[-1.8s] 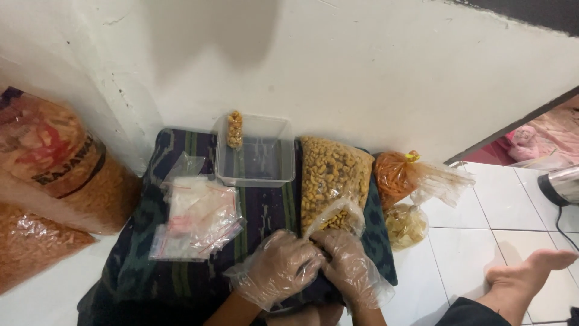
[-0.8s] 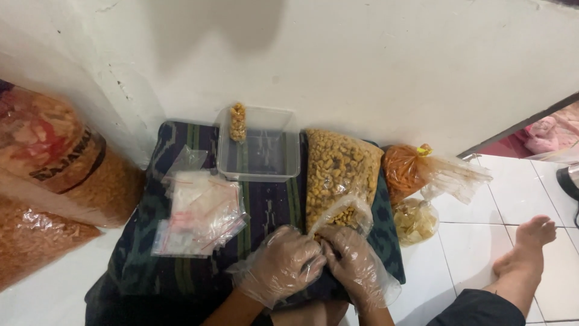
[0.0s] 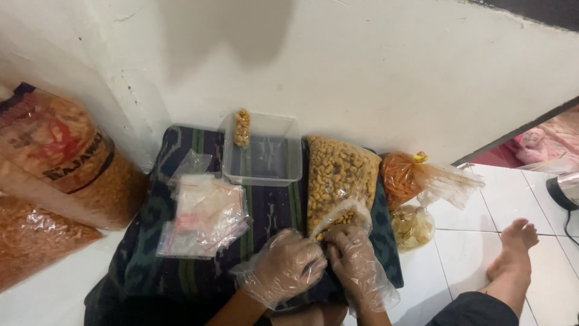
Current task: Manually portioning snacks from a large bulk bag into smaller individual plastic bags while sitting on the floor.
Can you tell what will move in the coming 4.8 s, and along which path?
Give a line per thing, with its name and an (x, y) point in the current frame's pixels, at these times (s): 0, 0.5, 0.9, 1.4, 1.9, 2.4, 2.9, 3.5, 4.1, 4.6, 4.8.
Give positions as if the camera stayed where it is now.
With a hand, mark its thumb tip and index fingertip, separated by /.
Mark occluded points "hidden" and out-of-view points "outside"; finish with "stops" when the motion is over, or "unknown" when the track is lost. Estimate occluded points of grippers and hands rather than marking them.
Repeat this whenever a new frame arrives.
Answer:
right hand: (332, 244)/(326, 238) (316, 254)/(317, 232) (316, 251)/(321, 242) (319, 250)/(320, 241) (317, 253)/(322, 240) (337, 240)/(335, 230) (327, 237)/(326, 226) (334, 242)/(327, 228) (328, 242)/(324, 228) stops

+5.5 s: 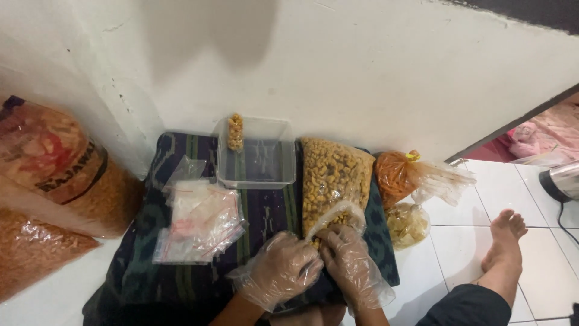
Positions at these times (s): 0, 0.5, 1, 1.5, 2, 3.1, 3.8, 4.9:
right hand: (322, 242)/(318, 232) (325, 241)/(318, 232) (313, 261)/(312, 241) (322, 243)/(321, 231) (331, 236)/(329, 227) (329, 237)/(328, 228) (317, 242)/(320, 232) (325, 240)/(322, 230)

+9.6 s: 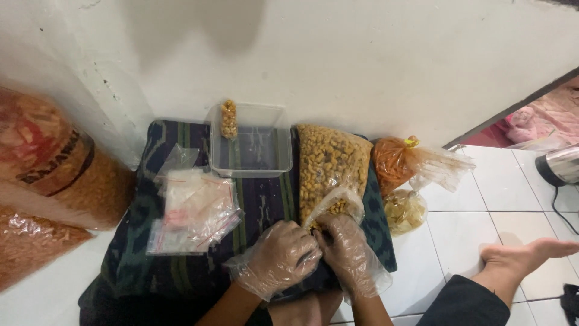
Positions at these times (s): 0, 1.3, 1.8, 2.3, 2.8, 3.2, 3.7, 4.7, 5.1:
right hand: (318, 231)/(319, 218) (318, 230)/(321, 226) (320, 232)/(319, 223) (320, 231)/(316, 222) (321, 230)/(316, 221) (321, 230)/(316, 221) (320, 232)/(314, 226) stops

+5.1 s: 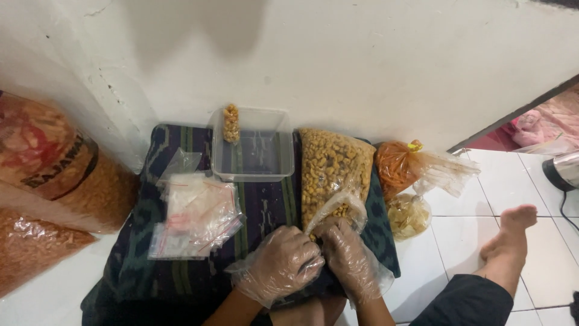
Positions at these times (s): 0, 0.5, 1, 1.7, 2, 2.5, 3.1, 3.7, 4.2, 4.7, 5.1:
small clear plastic bag: (314, 252) (313, 253) (315, 253) (311, 250) (307, 251) (307, 250) (303, 251) (303, 252) (299, 247) (300, 243) (308, 253)
left hand: (322, 258)/(310, 259) (320, 257)/(310, 258) (320, 259)/(311, 258) (317, 249)/(308, 251) (315, 248)/(305, 252) (314, 251)/(309, 250) (318, 252)/(309, 252) (311, 255)/(306, 253) (309, 251)/(304, 244) (313, 247)/(306, 243) (318, 254)/(311, 252)
right hand: (327, 234)/(315, 232) (321, 237)/(316, 233) (323, 237)/(315, 235) (323, 238)/(320, 230) (320, 235)/(317, 223) (321, 227)/(323, 225) (313, 233)/(319, 229) (313, 235)/(317, 220) (314, 237)/(318, 222) (316, 237)/(318, 223) (325, 228)/(322, 219)

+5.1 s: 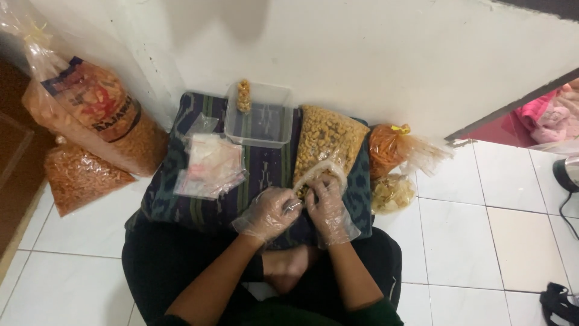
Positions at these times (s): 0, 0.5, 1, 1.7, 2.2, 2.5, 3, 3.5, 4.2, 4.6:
small clear plastic bag: (291, 204) (289, 204) (289, 201) (284, 205) (278, 210) (278, 208) (281, 208) stops
left hand: (299, 206)/(293, 204) (297, 205)/(292, 203) (295, 205)/(288, 205) (294, 207)/(291, 205) (288, 208)/(286, 209) (287, 210)/(286, 209) (292, 210)/(291, 207) (293, 212)/(292, 206) (294, 214)/(292, 203) (296, 210)/(293, 199)
right hand: (310, 189)/(308, 181) (308, 188)/(309, 183) (301, 194)/(305, 187) (283, 218)/(285, 207) (270, 224)/(276, 219) (272, 225)/(277, 215) (274, 226)/(282, 219) (274, 223)/(280, 218) (274, 216)/(286, 215) (278, 217)/(285, 211)

